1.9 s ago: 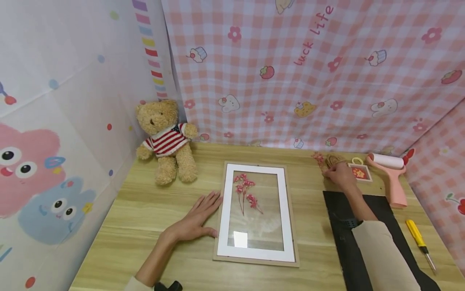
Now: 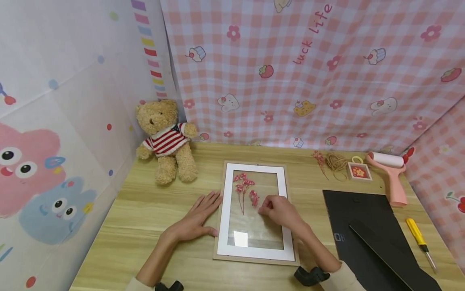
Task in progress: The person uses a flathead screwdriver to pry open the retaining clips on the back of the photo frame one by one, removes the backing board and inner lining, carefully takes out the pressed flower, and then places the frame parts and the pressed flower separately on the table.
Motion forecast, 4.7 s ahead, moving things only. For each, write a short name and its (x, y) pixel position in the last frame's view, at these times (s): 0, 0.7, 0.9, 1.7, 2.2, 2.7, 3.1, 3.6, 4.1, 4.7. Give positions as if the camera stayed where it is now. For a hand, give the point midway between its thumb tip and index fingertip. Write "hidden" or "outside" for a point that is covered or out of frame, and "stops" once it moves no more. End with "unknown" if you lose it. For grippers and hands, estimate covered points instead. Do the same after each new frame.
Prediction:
small pink pressed flower sprig: (254, 199) (285, 177) (294, 174) (316, 163) stops
large pink pressed flower sprig: (242, 186) (242, 186) (242, 186) (242, 186) (242, 186) (242, 186) (242, 186) (242, 183) (242, 183) (288, 160)
right hand: (261, 207) (287, 189) (295, 185) (317, 174) (310, 171) (266, 183) (242, 203) (250, 201) (251, 201) (290, 183)

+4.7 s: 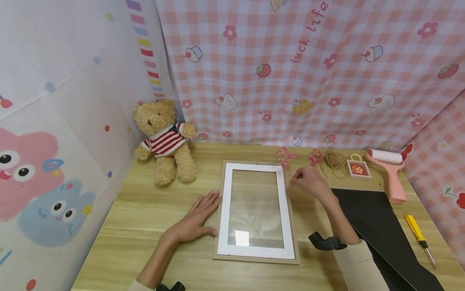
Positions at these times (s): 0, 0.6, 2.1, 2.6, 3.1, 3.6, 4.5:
large pink pressed flower sprig: (286, 159) (303, 157) stops
left hand: (220, 212) (220, 211) (223, 195) (223, 197) (223, 200) (223, 201) (221, 196)
right hand: (289, 182) (306, 171) (279, 193) (277, 195) (281, 196) (281, 199) (281, 200)

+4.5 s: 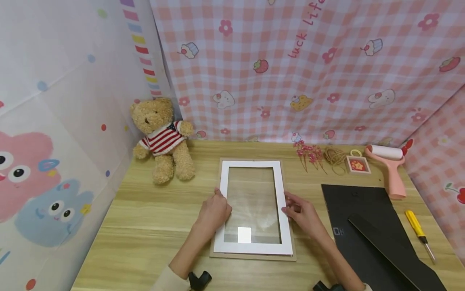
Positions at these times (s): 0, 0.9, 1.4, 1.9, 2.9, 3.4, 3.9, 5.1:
white photo mat: (252, 206) (256, 204) (274, 206) (302, 211) (336, 231) stops
left hand: (220, 194) (223, 191) (238, 196) (261, 201) (287, 223) (285, 227) (241, 216) (216, 207)
right hand: (280, 198) (286, 195) (303, 197) (330, 204) (366, 220) (363, 224) (355, 218) (280, 206)

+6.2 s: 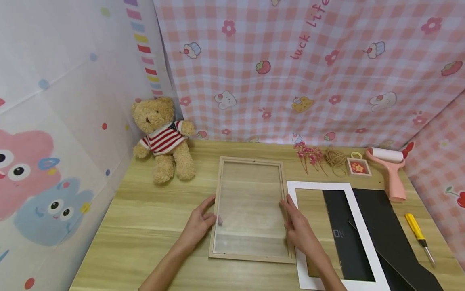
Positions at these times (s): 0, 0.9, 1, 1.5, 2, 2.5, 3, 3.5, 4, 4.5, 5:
clear plastic pane: (252, 209) (252, 208) (252, 208) (252, 208) (252, 208) (251, 207) (246, 206) (237, 202) (223, 207) (190, 230) (169, 243)
left hand: (216, 203) (217, 202) (217, 204) (219, 208) (219, 209) (217, 206) (208, 206) (201, 205) (181, 208) (150, 226) (130, 236)
right hand: (281, 208) (280, 210) (280, 210) (281, 210) (280, 210) (279, 209) (275, 208) (269, 211) (256, 222) (231, 241) (206, 247)

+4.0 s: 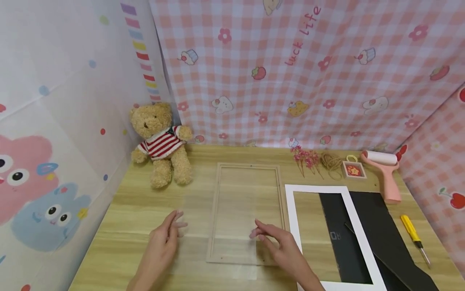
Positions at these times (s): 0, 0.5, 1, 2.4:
clear plastic pane: (220, 210) (188, 234) (167, 247) (165, 243)
left hand: (178, 212) (147, 230) (127, 241) unknown
right hand: (253, 225) (229, 244) (204, 250) unknown

